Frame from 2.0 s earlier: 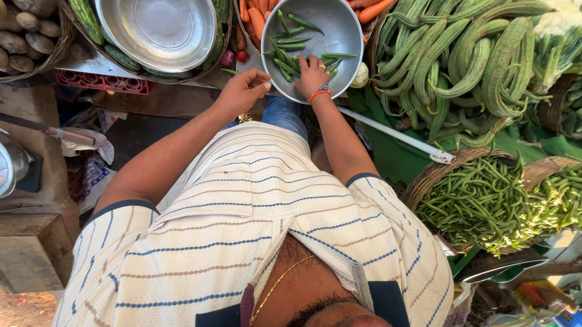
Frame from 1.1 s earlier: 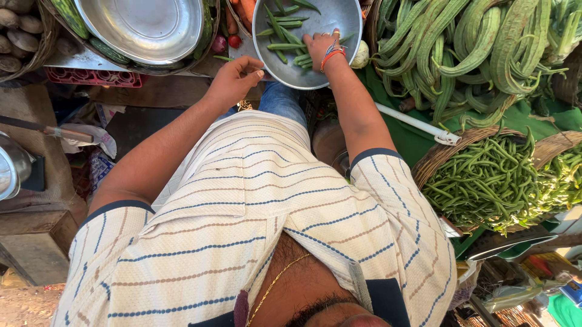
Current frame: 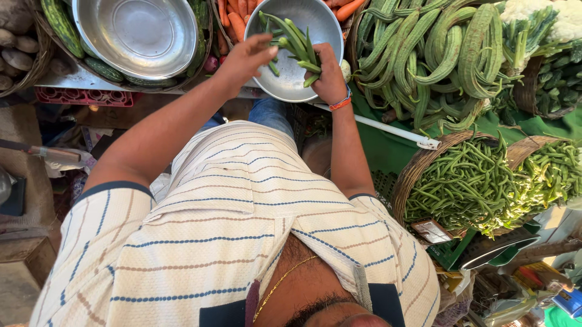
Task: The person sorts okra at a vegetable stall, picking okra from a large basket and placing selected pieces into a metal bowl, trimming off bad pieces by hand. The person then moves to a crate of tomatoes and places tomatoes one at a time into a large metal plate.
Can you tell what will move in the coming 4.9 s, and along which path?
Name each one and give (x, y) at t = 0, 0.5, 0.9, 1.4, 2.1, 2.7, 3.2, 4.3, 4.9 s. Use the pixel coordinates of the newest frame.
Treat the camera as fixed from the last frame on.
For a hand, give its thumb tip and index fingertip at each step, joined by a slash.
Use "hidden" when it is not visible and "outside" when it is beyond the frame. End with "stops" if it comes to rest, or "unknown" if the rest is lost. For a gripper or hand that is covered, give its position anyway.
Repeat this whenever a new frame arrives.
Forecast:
bunch of green okra: (298, 47) (294, 45) (313, 47) (293, 49) (286, 52) (289, 47) (290, 50) (291, 47) (285, 46)
left hand: (273, 52)/(271, 38) (283, 12)/(289, 19) outside outside (281, 50)/(282, 34) (289, 59)/(283, 25) (282, 68)/(277, 24) (282, 67)/(280, 32) (290, 63)/(275, 27)
right hand: (308, 73)/(310, 51) (297, 75)/(300, 41) (301, 70)/(310, 32) (289, 75)/(293, 30) (291, 67)/(287, 39) (297, 45)/(301, 25) (310, 41)/(308, 21) (310, 40)/(315, 18) (298, 43)/(293, 19)

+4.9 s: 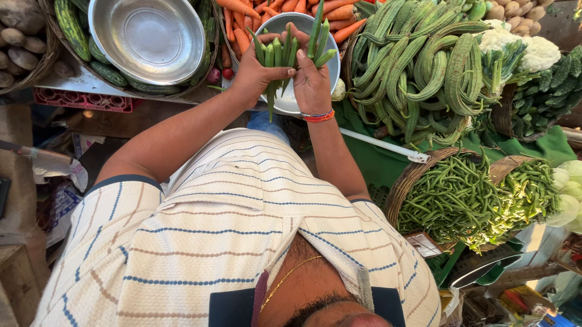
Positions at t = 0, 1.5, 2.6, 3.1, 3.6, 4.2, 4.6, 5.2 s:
bunch of green okra: (289, 56) (265, 56) (252, 34) hidden hidden hidden hidden hidden
left hand: (293, 73)/(280, 40) (271, 56)/(262, 37) (241, 50)/(232, 29) (191, 80)/(190, 74) (190, 74)/(190, 69) (226, 79)/(227, 75) (235, 78)/(237, 74) (232, 84)/(235, 80)
right hand: (302, 54)/(299, 33) (271, 72)/(277, 43) (242, 56)/(252, 14) unknown

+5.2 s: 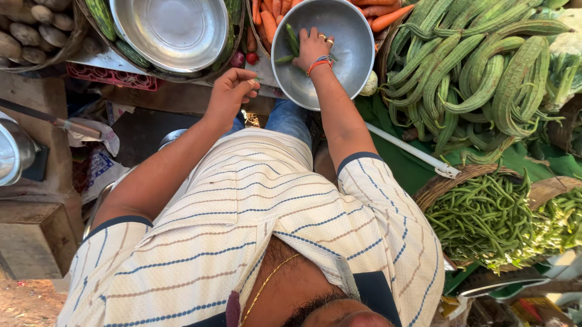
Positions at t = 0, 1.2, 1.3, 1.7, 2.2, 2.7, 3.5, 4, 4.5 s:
small bunch of green okra: (294, 44) (297, 64) (305, 61) (313, 53) (320, 51) (341, 48) (378, 63) (348, 50) (323, 48)
left hand: (251, 82)/(254, 77) (251, 88)/(255, 83) (251, 87)/(254, 82) (284, 61)/(285, 41) (294, 37)/(299, 26) (311, 77)/(315, 70) (293, 70)/(297, 63) (287, 62)/(292, 54) (284, 49)/(287, 47)
right hand: (293, 62)/(301, 27) (296, 80)/(302, 54) (296, 74)/(304, 50) (303, 66)/(307, 35) (311, 53)/(316, 31) (353, 25)/(357, 10) (376, 48)/(385, 32) (331, 49)/(338, 30) (302, 53)/(312, 29)

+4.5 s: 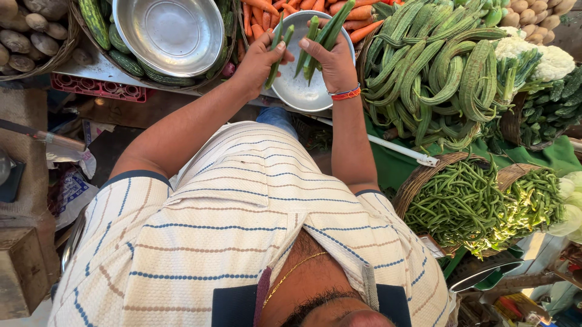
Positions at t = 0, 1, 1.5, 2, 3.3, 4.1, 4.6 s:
small bunch of green okra: (322, 40) (269, 13) outside hidden hidden hidden hidden
left hand: (284, 46)/(285, 46) (261, 35)/(248, 15) (219, 59)/(218, 54) (221, 81)/(222, 75) (252, 79)/(254, 74) (224, 97)/(228, 92) (237, 127)/(241, 126)
right hand: (303, 45)/(309, 26) (256, 35)/(261, 2) outside outside outside (292, 133)/(291, 128) (269, 181)/(271, 175)

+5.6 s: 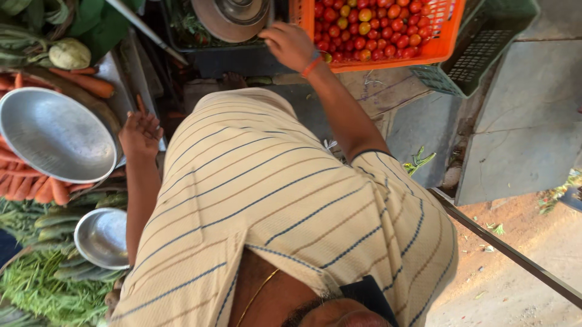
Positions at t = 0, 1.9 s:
round metal bowl: (57, 134) (259, 46)
left hand: (125, 108)/(138, 107) (249, 88)/(237, 73)
right hand: (268, 41)/(263, 36) outside

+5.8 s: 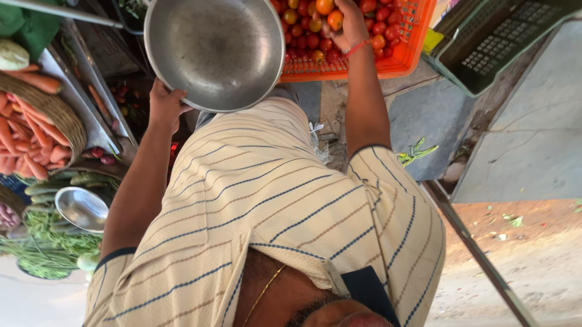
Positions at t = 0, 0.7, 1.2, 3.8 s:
orange-red tomato: (325, 5) (245, 40) (229, 68) (245, 50)
red tomato: (336, 19) (265, 43) (235, 49) (233, 35)
right hand: outside (320, 10)/outside (303, 31)/outside unknown

